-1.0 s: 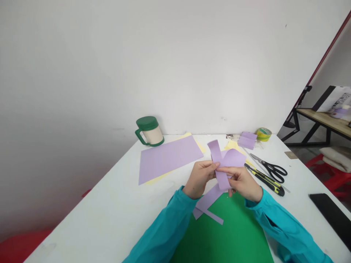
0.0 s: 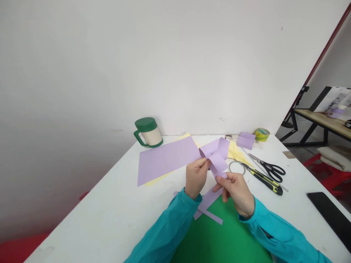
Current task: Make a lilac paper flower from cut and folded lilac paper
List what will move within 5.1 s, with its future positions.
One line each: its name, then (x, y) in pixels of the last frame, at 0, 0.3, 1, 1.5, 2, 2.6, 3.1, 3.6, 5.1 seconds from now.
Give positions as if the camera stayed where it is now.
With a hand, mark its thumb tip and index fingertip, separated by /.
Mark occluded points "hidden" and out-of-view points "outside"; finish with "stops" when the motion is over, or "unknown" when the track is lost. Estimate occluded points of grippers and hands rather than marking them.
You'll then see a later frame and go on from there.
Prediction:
looped lilac paper piece: (216, 156) (213, 158) (209, 151) (220, 153) (226, 161) (228, 168) (224, 162) (219, 152) (213, 141)
left hand: (211, 160)/(209, 168) (211, 157)/(212, 158) (204, 164)/(203, 151) (214, 170)/(217, 153) (224, 169)/(221, 154) (229, 184)/(225, 157) (213, 161)/(217, 156) (215, 153)/(214, 151) (213, 152)/(210, 149)
right hand: (215, 176)/(215, 187) (243, 158)/(236, 154) (235, 158)/(230, 162) (221, 172)/(218, 181) (235, 160)/(221, 170) (242, 157)/(226, 164) (235, 155)/(231, 157) (230, 150)/(228, 151) (227, 165)/(228, 171)

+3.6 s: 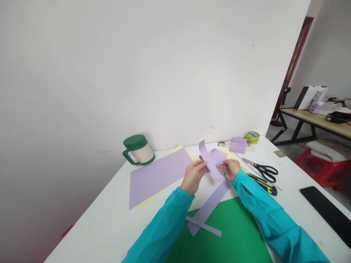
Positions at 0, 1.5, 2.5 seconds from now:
looped lilac paper piece: (213, 161) (206, 150) (206, 150)
left hand: (207, 162)/(206, 160) (205, 161)/(203, 159) (206, 199)/(206, 198)
right hand: (223, 157)/(222, 158) (221, 173)/(223, 179) (234, 160)/(236, 158)

